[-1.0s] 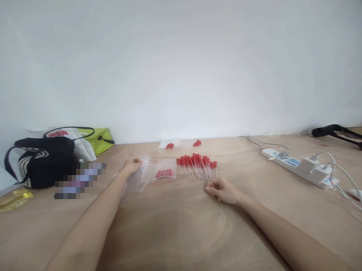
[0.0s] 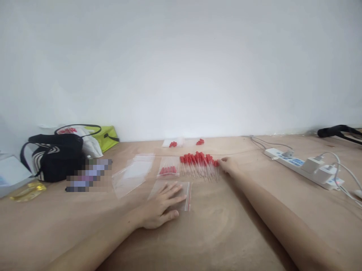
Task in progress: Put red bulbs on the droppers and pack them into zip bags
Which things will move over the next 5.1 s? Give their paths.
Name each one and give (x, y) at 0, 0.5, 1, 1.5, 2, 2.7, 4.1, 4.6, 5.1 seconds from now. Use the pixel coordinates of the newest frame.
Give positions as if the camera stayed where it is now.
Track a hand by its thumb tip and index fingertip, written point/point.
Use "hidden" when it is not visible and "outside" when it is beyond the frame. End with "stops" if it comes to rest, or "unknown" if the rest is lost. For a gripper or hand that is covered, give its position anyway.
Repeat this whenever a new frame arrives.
clear zip bag: (173, 196) (191, 201) (192, 202) (193, 200) (193, 200) (190, 199) (201, 195) stops
dropper with red bulb: (217, 169) (227, 167) (219, 184) (221, 185) (218, 185) (203, 199) (204, 202) stops
dropper with red bulb: hidden hidden hidden hidden hidden hidden (222, 169) (224, 178) (207, 196)
left hand: (179, 215)/(189, 197) (203, 228)/(205, 196) (199, 220)/(201, 193) (201, 217)/(202, 194) (200, 218)/(201, 193) (199, 209)/(200, 188) (188, 211)/(195, 200) (188, 210)/(194, 195) (188, 211)/(194, 193)
right hand: (218, 161)/(219, 163) (229, 161)/(228, 161) (225, 170)/(225, 170) (227, 170)/(226, 170) (223, 172)/(223, 173) (210, 203)/(212, 197) (222, 160)/(223, 164) (229, 168)/(230, 170) (212, 190)/(213, 194)

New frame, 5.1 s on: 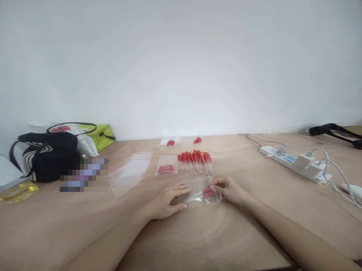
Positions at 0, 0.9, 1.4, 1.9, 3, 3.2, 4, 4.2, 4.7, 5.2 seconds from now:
dropper with red bulb: hidden (204, 162) (224, 167) (227, 172) (200, 192) (200, 192) (200, 192) (200, 192) (200, 192) hidden
dropper with red bulb: hidden hidden hidden hidden hidden hidden (209, 162) (213, 158) (227, 176) (211, 181)
left hand: (186, 208)/(192, 191) (186, 208)/(192, 198) (186, 208)/(192, 198) (186, 208)/(192, 198) (185, 207)/(190, 186) (186, 208)/(191, 190) (186, 209)/(192, 196) (187, 209)/(192, 196) (187, 208)/(192, 196) (186, 207)/(190, 185)
right hand: (209, 187)/(210, 191) (200, 158)/(204, 160) (223, 161)/(225, 154) (226, 167)/(231, 156) (213, 184)/(208, 188) (216, 174)/(214, 175) (208, 151)/(208, 155) (214, 146)/(214, 151) (238, 162)/(235, 163) (219, 171)/(220, 173)

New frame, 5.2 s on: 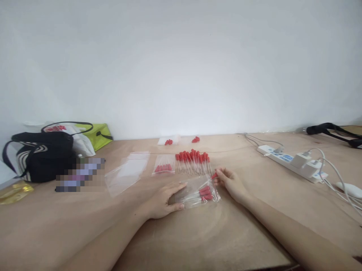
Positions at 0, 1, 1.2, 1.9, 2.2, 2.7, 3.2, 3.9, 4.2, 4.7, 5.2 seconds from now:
clear zip bag: (196, 192) (197, 192) (197, 191) (197, 192) (196, 192) (197, 192) (195, 193) (197, 197) (197, 194) (180, 196) (165, 163)
dropper with red bulb: (208, 181) (196, 188) (196, 188) (196, 188) (196, 188) (196, 188) hidden hidden hidden hidden hidden
dropper with red bulb: hidden hidden (209, 163) (219, 166) (222, 177) (218, 174) (202, 183) hidden hidden hidden hidden
left hand: (183, 207)/(187, 185) (183, 208)/(190, 195) (183, 209)/(190, 195) (183, 208)/(190, 195) (184, 208)/(190, 191) (183, 208)/(189, 191) (183, 207)/(188, 184) (176, 205)/(187, 191) (173, 182)/(172, 175) (182, 188)/(179, 179) (166, 161)/(164, 149)
right hand: (216, 171)/(217, 173) (211, 165)/(212, 165) (206, 156)/(205, 156) (224, 153)/(226, 156) (229, 164)/(230, 165) (226, 165)/(228, 166) (207, 179)/(209, 179) (206, 184)/(211, 187) (208, 180)/(213, 186) (200, 196)/(200, 194) (218, 182)/(214, 180)

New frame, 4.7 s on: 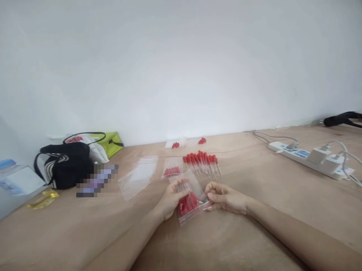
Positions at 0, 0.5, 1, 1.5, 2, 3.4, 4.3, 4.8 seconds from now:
clear zip bag: (189, 196) (173, 165) stops
clear zip bag: hidden (132, 180) (133, 177) (154, 179) (201, 198) (204, 192) stops
dropper with red bulb: hidden hidden hidden hidden hidden hidden (231, 174) (214, 183)
left hand: (191, 189)/(188, 180) (174, 163)/(172, 151) (146, 175)/(133, 174) (163, 177)/(167, 164) (201, 225)/(212, 207) (191, 205)/(196, 190) (191, 205)/(195, 190) (190, 204)/(193, 185)
right hand: (210, 197)/(210, 194) (228, 182)/(224, 180) (228, 180)/(224, 178) (229, 173)/(227, 171) (218, 189)/(220, 191) (221, 164)/(222, 167) (235, 161)/(232, 163) (224, 176)/(224, 176)

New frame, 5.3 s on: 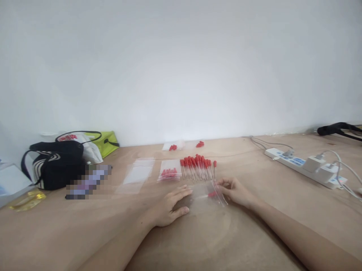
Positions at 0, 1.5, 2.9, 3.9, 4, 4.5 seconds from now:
dropper with red bulb: (215, 169) (230, 180) (204, 195) stops
dropper with red bulb: hidden hidden (211, 169) (226, 163) (231, 169) (227, 176)
right hand: (215, 187)/(217, 191) (238, 169)/(241, 171) (209, 170)/(214, 172) (223, 163)/(225, 163) (227, 168)/(232, 161) (229, 171)/(231, 172)

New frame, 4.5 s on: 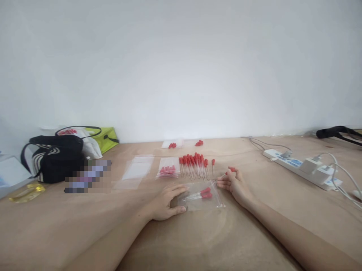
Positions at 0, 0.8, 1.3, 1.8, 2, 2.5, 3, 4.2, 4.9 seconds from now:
dropper with red bulb: (224, 175) (204, 189) (199, 189) (199, 189) (199, 189) (199, 189) (199, 189) hidden hidden
dropper with red bulb: (213, 167) (213, 167) (213, 167) (213, 167) (215, 167) (231, 174) (222, 175) (209, 187) (199, 189)
left hand: (185, 210)/(190, 191) (185, 209)/(189, 187) (185, 209)/(191, 192) (184, 209)/(192, 198) (184, 209)/(192, 200) (184, 209)/(193, 197) (184, 209)/(193, 197) (186, 210)/(191, 190) (185, 210)/(193, 195)
right hand: (226, 170)/(228, 171) (212, 189)/(214, 187) (211, 191)/(207, 194) (213, 166)/(216, 164) (216, 167)/(217, 163) (229, 170)/(235, 159) (220, 173)/(226, 165) (213, 189)/(216, 188) (215, 178)/(217, 181)

